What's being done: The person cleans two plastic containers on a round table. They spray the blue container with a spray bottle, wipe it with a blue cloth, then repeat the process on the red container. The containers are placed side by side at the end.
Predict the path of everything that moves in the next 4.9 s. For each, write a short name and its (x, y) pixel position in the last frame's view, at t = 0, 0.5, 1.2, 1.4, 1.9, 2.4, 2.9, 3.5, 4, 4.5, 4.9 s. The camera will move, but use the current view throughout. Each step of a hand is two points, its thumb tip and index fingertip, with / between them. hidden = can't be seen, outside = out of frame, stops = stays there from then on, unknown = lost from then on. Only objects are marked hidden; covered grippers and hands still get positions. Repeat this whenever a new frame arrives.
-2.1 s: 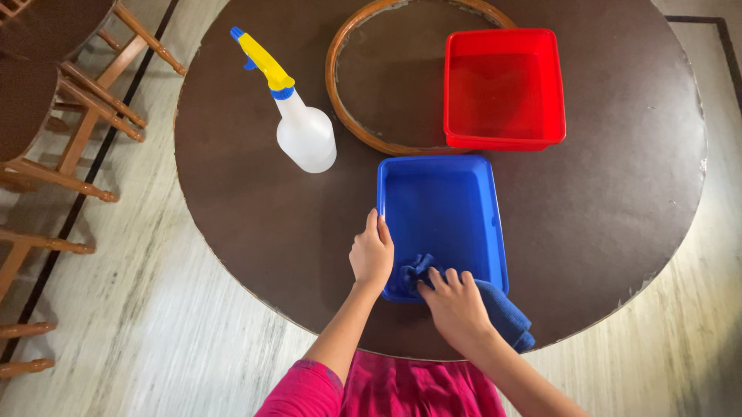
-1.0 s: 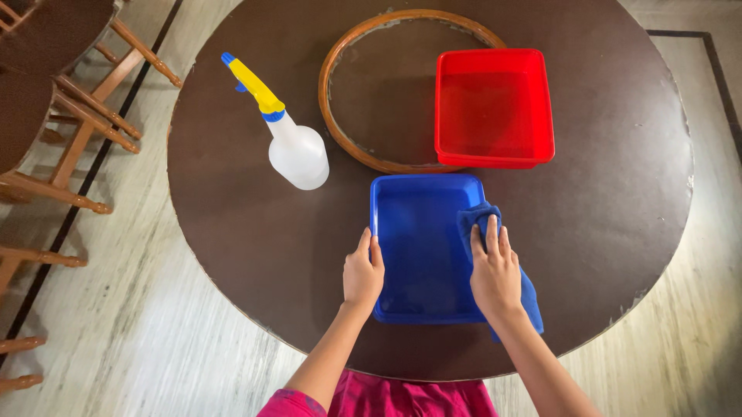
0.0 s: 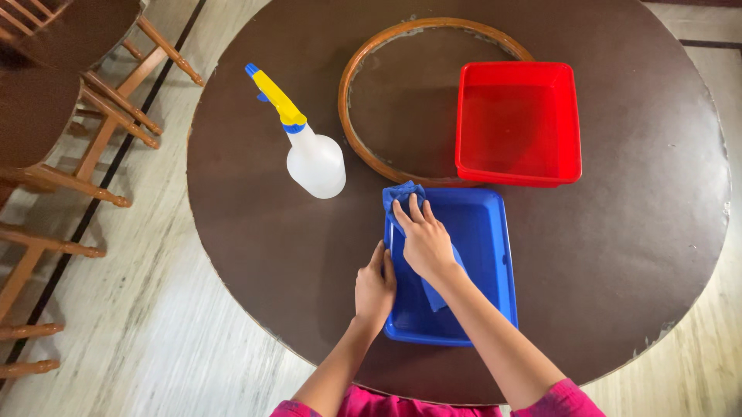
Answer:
blue cloth: (422, 237) (441, 263) (474, 319) (477, 334) (529, 346) (491, 299) (485, 275) (467, 258) (491, 304) (564, 320) (561, 320)
left hand: (388, 252)/(385, 241) (385, 250)/(389, 242) (393, 251)/(386, 238) (392, 252)/(386, 236) (392, 252)/(386, 236) (392, 252)/(386, 236) (392, 252)/(386, 237) (392, 251)/(385, 237) (391, 249)/(383, 236) (389, 246)/(382, 243) (388, 258)/(377, 254)
right hand: (415, 235)/(399, 200) (434, 256)/(417, 225) (438, 316)/(405, 311) (445, 333)/(410, 331) (489, 332)/(466, 324) (470, 293)/(474, 254) (462, 279)/(464, 236) (451, 267)/(428, 223) (466, 296)/(431, 280) (569, 292)/(565, 275) (568, 301)/(567, 288)

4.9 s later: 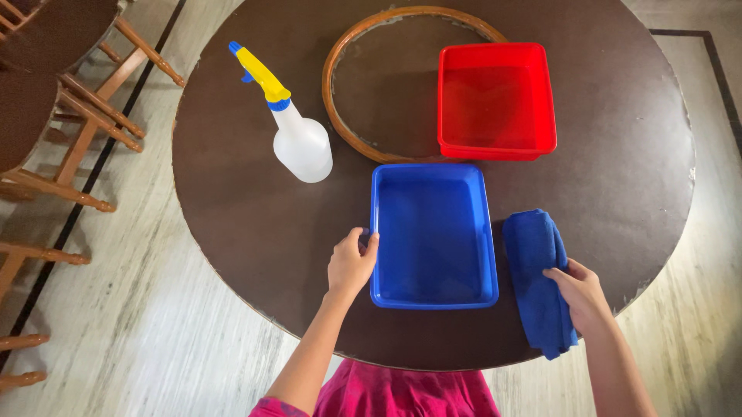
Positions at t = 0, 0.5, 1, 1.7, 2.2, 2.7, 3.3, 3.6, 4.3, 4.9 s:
blue plastic container: (432, 236) (434, 237) (409, 238) (392, 195) (422, 146) (441, 111) (424, 98) stops
red plastic container: (495, 101) (495, 101) (495, 101) (494, 107) (579, 105) (570, 198) (466, 261) (445, 258) (429, 245) (429, 245)
left hand: (377, 237)/(366, 235) (382, 287)/(376, 283) (350, 292)/(343, 274) (340, 268)/(333, 251) (368, 215)/(366, 200) (392, 165)/(392, 156) (378, 155)/(371, 156) (369, 234)/(364, 230) (361, 253)/(353, 239) (307, 95)/(244, 60)
right hand: (548, 270)/(547, 260) (508, 270)/(520, 255) (508, 211)/(505, 211) (502, 153)/(500, 162) (586, 172)/(580, 176) (584, 281)/(578, 275) (506, 338)/(504, 326) (470, 326)/(472, 319) (429, 324)/(426, 336) (428, 246)/(422, 242)

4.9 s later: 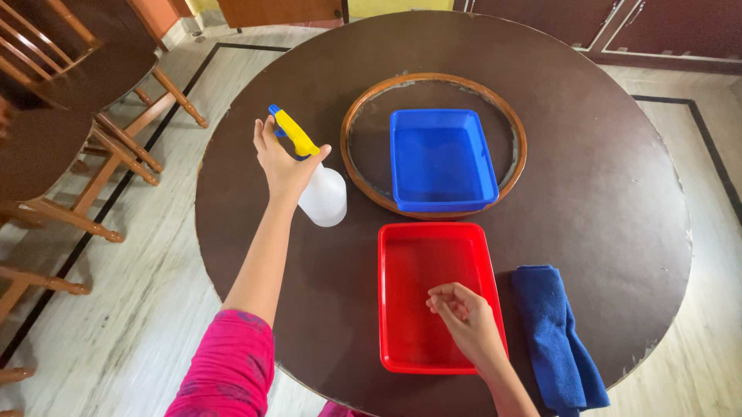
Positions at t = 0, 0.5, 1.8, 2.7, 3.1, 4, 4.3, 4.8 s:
spray bottle with yellow head: (317, 182) (322, 188) (487, 217) (599, 336) (604, 347) (646, 382) (644, 366) (620, 349)
left hand: (326, 150)/(270, 119) (335, 162)/(291, 141) (530, 179)/(471, 111) (384, 327)/(376, 308) (378, 326)/(375, 309) (378, 326)/(375, 313) (378, 327)/(374, 314) (375, 330)/(372, 318)
right hand: (437, 300)/(431, 295) (441, 292)/(436, 287) (455, 205)/(458, 140) (529, 299)/(527, 287) (536, 312)/(532, 298) (571, 353)/(558, 327) (571, 321)/(577, 313) (549, 302)/(546, 287)

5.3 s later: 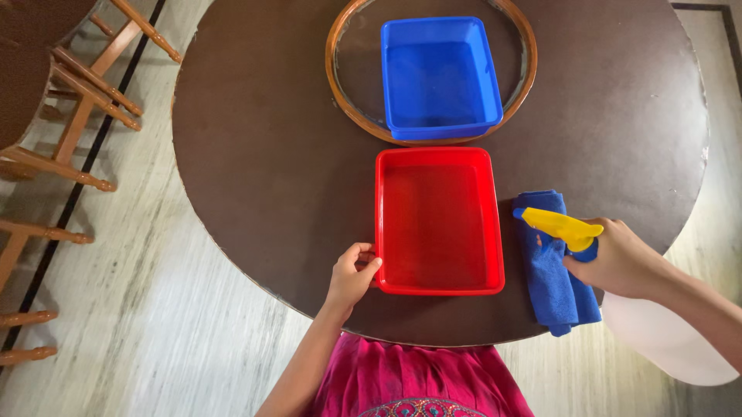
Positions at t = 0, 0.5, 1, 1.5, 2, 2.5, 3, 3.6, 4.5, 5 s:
blue cloth: (555, 264) (555, 264) (555, 264) (555, 264) (555, 264) (555, 264) (555, 264) (555, 264) (571, 149) (498, 227)
spray bottle with yellow head: (632, 299) (617, 293) (565, 217) (456, 164) (388, 103) (312, 84) (275, 97) (275, 101) stops
left hand: (378, 260)/(376, 250) (379, 256)/(378, 249) (373, 247)/(359, 229) (468, 254)/(412, 161) (418, 174)/(363, 108) (349, 129)/(290, 92) (312, 121)/(258, 103) (311, 128)/(257, 107) (388, 199)/(382, 182) (385, 202)/(380, 180)
right hand: (560, 259)/(559, 241) (573, 251)/(569, 231) (541, 179)/(532, 137) (442, 129)/(443, 86) (363, 90)/(378, 50) (461, 135)/(462, 118) (548, 206)/(558, 193) (529, 234)/(553, 213) (556, 207)/(568, 164) (457, 251)/(456, 216)

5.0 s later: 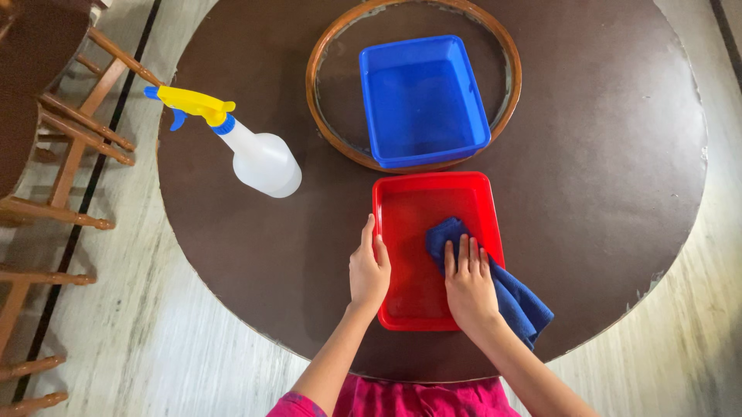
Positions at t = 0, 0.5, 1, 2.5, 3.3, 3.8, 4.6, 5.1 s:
blue cloth: (493, 278) (474, 231) (448, 231) (514, 300) (453, 240) (440, 258) (480, 308) (528, 307)
left hand: (379, 238)/(371, 215) (380, 237)/(372, 214) (381, 234)/(372, 210) (387, 237)/(379, 214) (386, 237)/(380, 213) (384, 233)/(384, 214) (390, 230)/(385, 213) (393, 230)/(387, 212)
right hand: (458, 279)/(453, 242) (450, 238)/(451, 197) (425, 240)/(414, 201) (479, 312)/(462, 284) (443, 235)/(432, 194) (432, 253)/(397, 228) (457, 320)/(419, 312) (497, 324)/(469, 303)

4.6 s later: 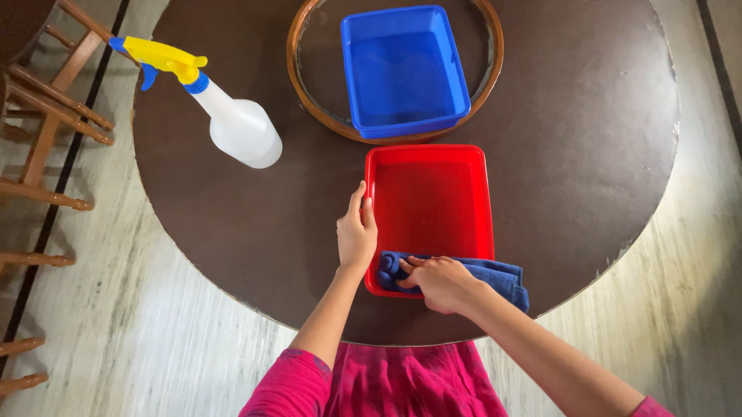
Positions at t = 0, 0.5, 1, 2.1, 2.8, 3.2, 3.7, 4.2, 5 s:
blue cloth: (457, 278) (503, 276) (475, 240) (465, 256) (466, 223) (431, 218) (431, 228) (473, 280) (503, 248)
right hand: (433, 289)/(397, 282) (473, 292)/(447, 274) (450, 252)/(425, 218) (444, 269)/(410, 249) (447, 227)/(445, 183) (418, 214)/(406, 171) (413, 235)/(377, 214) (446, 290)/(411, 281) (491, 262)/(488, 224)

